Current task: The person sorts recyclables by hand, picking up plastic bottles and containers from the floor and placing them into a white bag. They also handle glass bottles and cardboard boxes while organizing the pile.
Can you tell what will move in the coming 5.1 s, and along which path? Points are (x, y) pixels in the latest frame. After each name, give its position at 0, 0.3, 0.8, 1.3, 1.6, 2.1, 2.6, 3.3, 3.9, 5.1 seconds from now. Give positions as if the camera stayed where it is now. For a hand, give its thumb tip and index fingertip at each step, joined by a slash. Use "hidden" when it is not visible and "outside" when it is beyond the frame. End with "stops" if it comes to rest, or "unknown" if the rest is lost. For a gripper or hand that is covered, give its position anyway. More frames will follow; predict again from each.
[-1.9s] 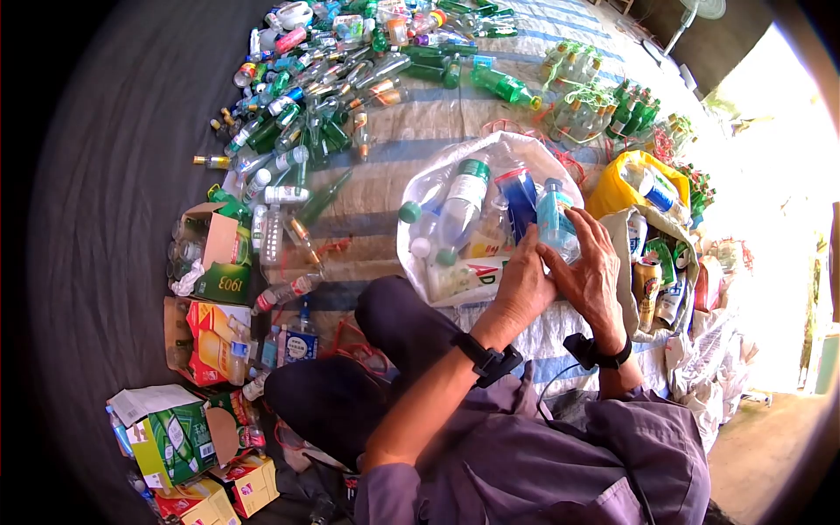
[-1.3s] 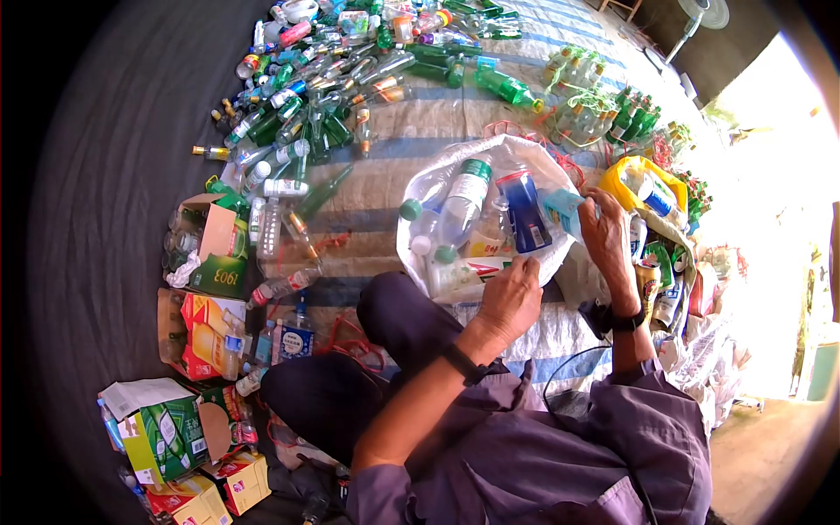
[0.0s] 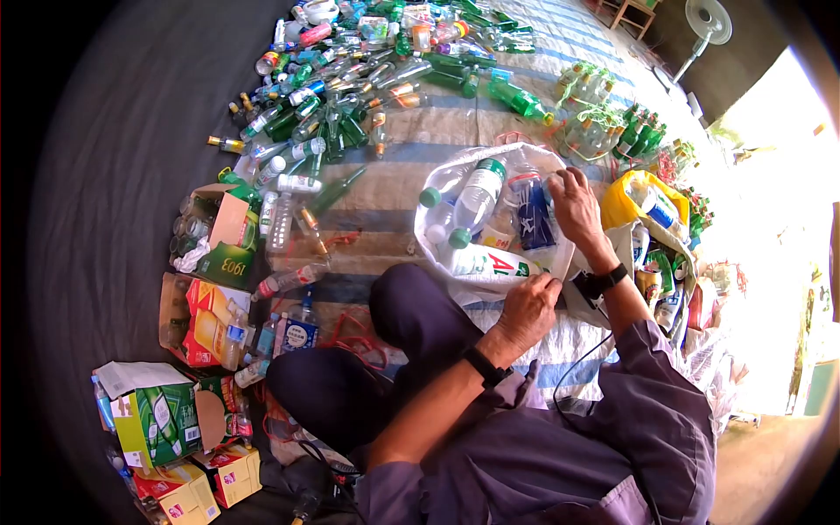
clear water bottle with red and white label: hidden hidden hidden hidden hidden (336, 387) (336, 387) (331, 382) (307, 390) (546, 219)
left hand: (546, 293)/(553, 288) (534, 295)/(541, 281) (533, 297)/(535, 296) (306, 302)/(299, 287) (256, 405)/(259, 404) (341, 429)/(337, 437) (316, 409)/(307, 419) (335, 380)/(315, 384) (316, 396)/(297, 398) (507, 331)/(495, 298)
right hand: (553, 181)/(561, 170) (565, 195)/(570, 175) (556, 217)/(560, 188) (559, 212)/(570, 192) (546, 208)/(557, 182) (387, 277)/(373, 246) (359, 278)/(344, 252) (382, 268)/(379, 253) (386, 277)/(375, 262) (542, 247)/(544, 243)

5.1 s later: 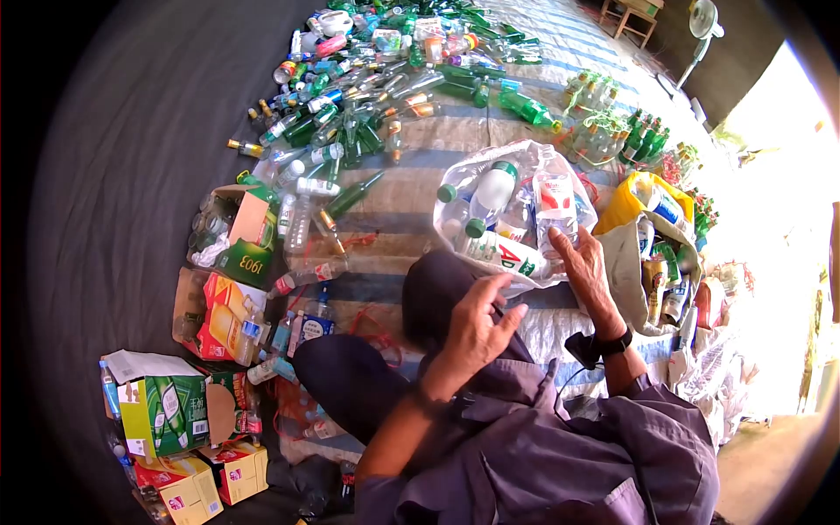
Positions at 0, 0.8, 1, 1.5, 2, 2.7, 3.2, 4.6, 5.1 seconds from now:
clear water bottle with red and white label: (555, 207) (530, 204) stops
clear bottle with light blue label and blue cap: (321, 410) (321, 410) (321, 410) (321, 410) (321, 410) (321, 410) (326, 401) (356, 302) (550, 213)
left hand: (523, 304)/(511, 273) (513, 285)/(514, 270) (510, 286)/(506, 284) (505, 286)/(505, 286) (438, 276)/(432, 256) (347, 427)/(340, 429) (344, 391)/(333, 389) (388, 367)/(380, 339) (494, 329)/(488, 290)
right hand: (553, 229)/(555, 229) (532, 227)/(550, 184) (527, 221)/(541, 183) (525, 215)/(546, 178) (522, 232)/(538, 191) (436, 260)/(429, 225) (413, 262)/(402, 236) (404, 304)/(402, 268) (543, 222)/(557, 191)

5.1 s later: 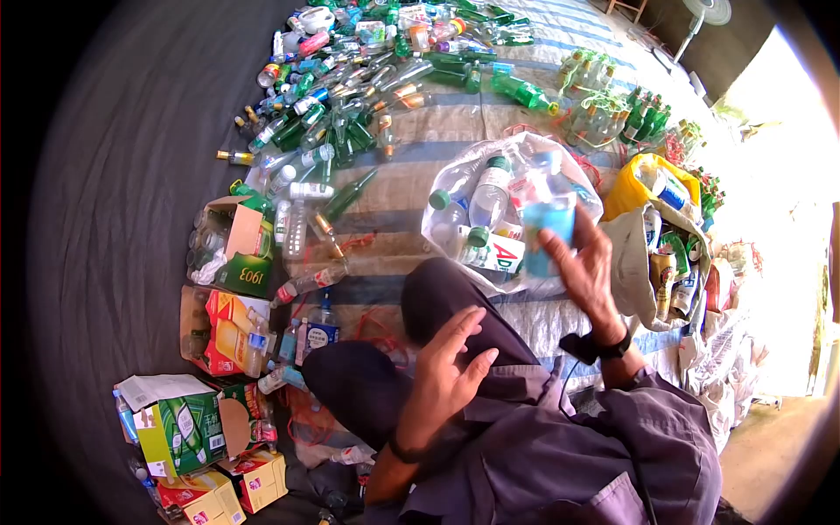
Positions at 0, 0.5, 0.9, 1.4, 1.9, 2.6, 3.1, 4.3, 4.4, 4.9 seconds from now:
clear bottle with light blue label and blue cap: (549, 220) (561, 173) (555, 171) (566, 193) stops
uncapped clear bottle with red and white label: (352, 455) (352, 455) (352, 455) (352, 455) (352, 455) (347, 456) (343, 457) (298, 422) (277, 407) (399, 265)
left hand: (492, 349)/(484, 310) (488, 345)/(486, 326) (448, 341)/(446, 329) (416, 327)/(413, 315) (513, 317)/(511, 291) (325, 347)/(316, 332) (354, 458)/(357, 461) (333, 424)/(328, 419) (313, 414)/(308, 409) (412, 355)/(421, 341)
right hand: (541, 232)/(556, 194) (553, 178)/(577, 152) (548, 177)/(569, 167) (583, 138)/(579, 150) (548, 139)/(540, 139) (561, 150)/(561, 142) (501, 220)/(501, 178) (383, 326)/(367, 305) (385, 334)/(369, 311) (421, 326)/(415, 272)

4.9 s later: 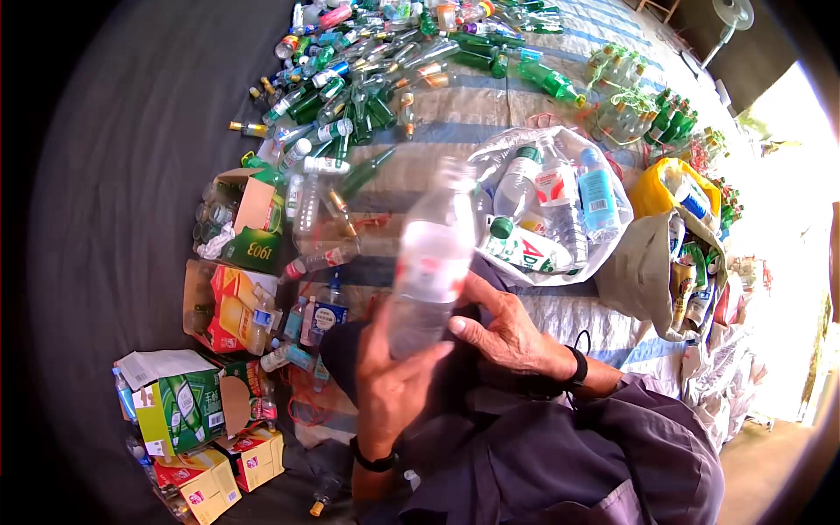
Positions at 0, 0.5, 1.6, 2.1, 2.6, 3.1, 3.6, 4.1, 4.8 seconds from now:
uncapped clear bottle with red and white label: (432, 260) (533, 230) (553, 243) (563, 210) (574, 238) (577, 205) (594, 203) (562, 212) (582, 197)
left hand: (434, 354)/(446, 341) (512, 341)/(513, 301) (475, 199)/(466, 183) (468, 189)/(474, 187) (477, 200)/(478, 194) (466, 200)/(471, 197) (475, 203)/(474, 191) (471, 202)/(469, 190) (467, 124)/(458, 128)
right hand: (449, 326)/(444, 266) (551, 271)/(551, 232) (583, 282)/(585, 226) (580, 247)/(590, 194) (587, 268)/(603, 227) (588, 258)/(603, 199) (578, 255)/(598, 189) (571, 232)/(583, 205) (596, 227)/(598, 191)

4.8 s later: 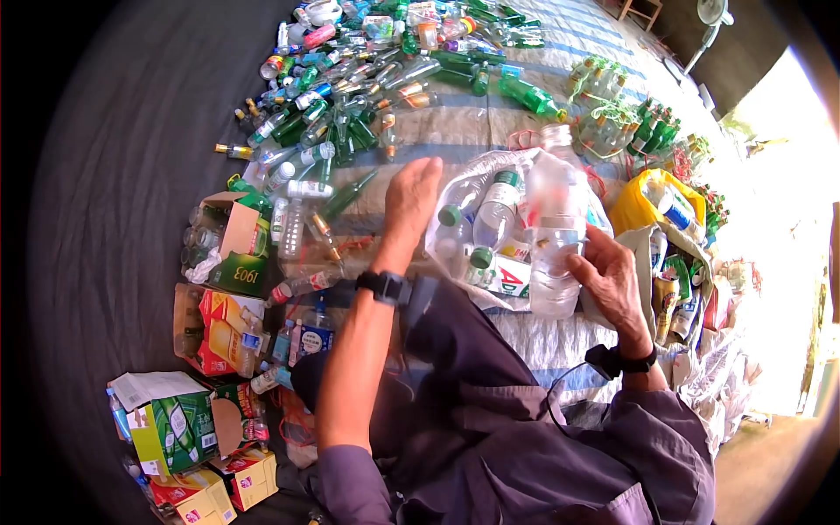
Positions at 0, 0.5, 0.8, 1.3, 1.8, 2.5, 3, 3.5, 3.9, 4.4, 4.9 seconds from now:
white plastic bag: (512, 230) (513, 221) (509, 230) (512, 224) (512, 216) (529, 225) (529, 223) (527, 221) (531, 223) (525, 221) (521, 224)
uncapped clear bottle with red and white label: (556, 220) (559, 123) (516, 146) (504, 198) (492, 202) (480, 187) (485, 185) (500, 179) (502, 180) (508, 175) (492, 174)
left hand: (437, 154)/(431, 157) (472, 172)/(467, 173) (462, 167)/(458, 166) (457, 162)/(452, 165) (499, 232)/(483, 175) (473, 221)/(461, 172) (477, 219)/(468, 171) (488, 202)/(484, 160) (484, 209)/(482, 169) (503, 194)/(494, 153) (444, 221)/(422, 199)
right hand: (567, 255)/(571, 216) (545, 166)/(549, 114) (514, 174)/(509, 124) (515, 183)/(496, 147) (510, 190)/(495, 152) (522, 161)/(517, 151) (512, 142)/(518, 147) (519, 139)/(508, 137) (504, 139)/(517, 130) (503, 137)/(514, 135) (535, 132)/(539, 116)

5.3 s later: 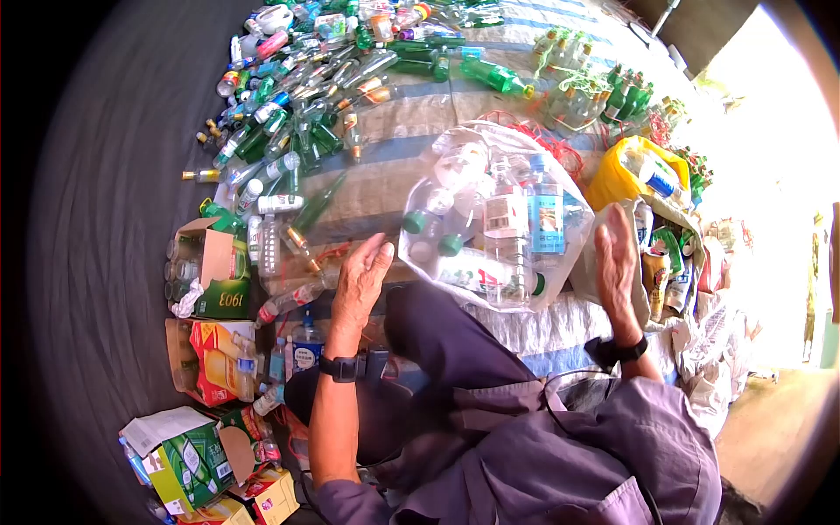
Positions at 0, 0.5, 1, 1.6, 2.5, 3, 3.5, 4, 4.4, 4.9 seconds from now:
left hand: (388, 244)/(381, 231) (406, 244)/(408, 246) (409, 245)/(409, 248) (303, 315)/(302, 300) (281, 371)/(286, 355) (331, 356)/(331, 342) (334, 365)/(333, 348) (335, 342)/(339, 333) (289, 351)/(289, 336) (407, 463)/(399, 456)
right hand: (600, 227)/(614, 203) (565, 251)/(556, 238) (559, 257)/(554, 241) (548, 290)/(537, 279) (527, 314)/(523, 302) (510, 354)/(511, 335) (512, 388)/(510, 380) (524, 384)/(521, 378) (521, 379)/(524, 376) (532, 353)/(524, 361)

